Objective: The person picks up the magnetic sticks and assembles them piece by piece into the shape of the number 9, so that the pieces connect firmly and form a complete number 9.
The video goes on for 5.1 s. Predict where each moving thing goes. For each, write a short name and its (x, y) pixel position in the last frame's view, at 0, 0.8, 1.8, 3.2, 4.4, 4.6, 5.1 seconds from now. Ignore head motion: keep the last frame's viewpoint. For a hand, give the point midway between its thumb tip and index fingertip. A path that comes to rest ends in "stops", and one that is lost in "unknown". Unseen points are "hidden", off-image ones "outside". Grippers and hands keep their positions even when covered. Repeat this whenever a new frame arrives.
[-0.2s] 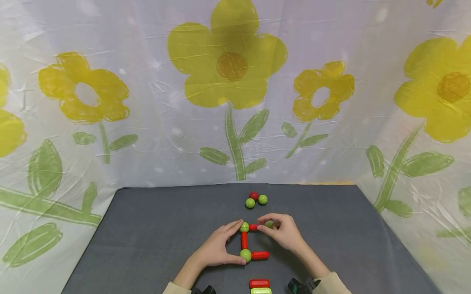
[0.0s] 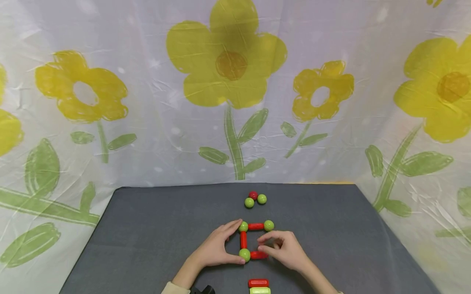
red magnetic stick: (258, 283) (258, 283) (257, 282) (275, 238) (270, 240) stops
right hand: (253, 243) (259, 272) (257, 276) (272, 241) (268, 232) (267, 218) (260, 194)

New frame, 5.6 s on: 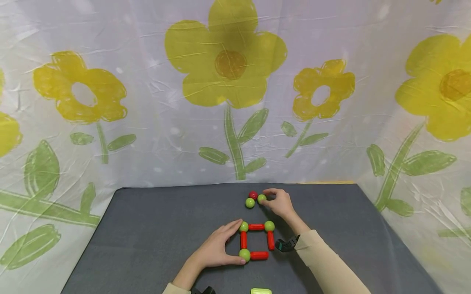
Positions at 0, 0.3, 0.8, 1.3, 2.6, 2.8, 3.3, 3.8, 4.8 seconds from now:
green magnetic ball: (262, 199) (262, 199) (264, 201) (277, 232) (275, 256) (275, 256) (275, 256) (275, 256) (272, 250)
right hand: (256, 196) (254, 197) (257, 200) (270, 230) (267, 253) (268, 252) (268, 225) (262, 223) (264, 234)

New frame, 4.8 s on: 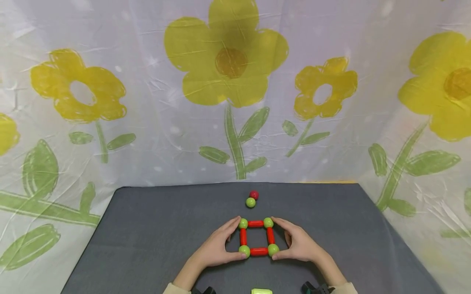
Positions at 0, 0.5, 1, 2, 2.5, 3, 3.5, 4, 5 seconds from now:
lime green magnetic stick: (262, 292) (262, 292) (262, 292) (262, 292) (261, 290) (270, 275) (285, 259) (284, 258) (274, 264)
right hand: (264, 233) (262, 231) (267, 226) (264, 284) (264, 287) (269, 274) (284, 259) (282, 260) (269, 269)

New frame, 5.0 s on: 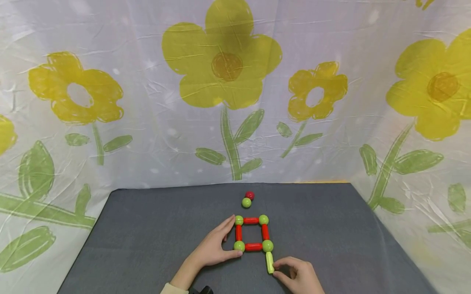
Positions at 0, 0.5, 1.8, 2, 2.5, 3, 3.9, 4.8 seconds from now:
green magnetic ball: (247, 203) (247, 203) (246, 202) (246, 203) (246, 204) (260, 228) (275, 280) (275, 280)
left hand: (235, 230) (235, 230) (235, 230) (235, 230) (235, 230) (234, 231) (235, 231) (268, 258)
right hand: (265, 268) (265, 261) (240, 199) (238, 200) (239, 201) (252, 225) (268, 275) (269, 274)

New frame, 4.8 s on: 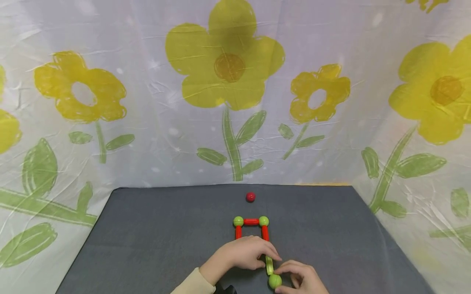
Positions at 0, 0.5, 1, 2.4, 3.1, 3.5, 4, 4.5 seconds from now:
left hand: (268, 260) (266, 263) (266, 262) outside (246, 293) (241, 283) (244, 283) (246, 283)

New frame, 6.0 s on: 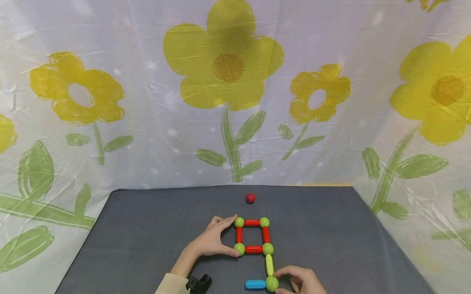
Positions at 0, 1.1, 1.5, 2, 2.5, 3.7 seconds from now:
red magnetic ball: (250, 198) (250, 198) (250, 198) (250, 197) (244, 200) (241, 281)
left hand: (233, 230) (232, 199) (242, 195) (246, 196) (240, 200) (237, 278)
right hand: (268, 279) (258, 232) stops

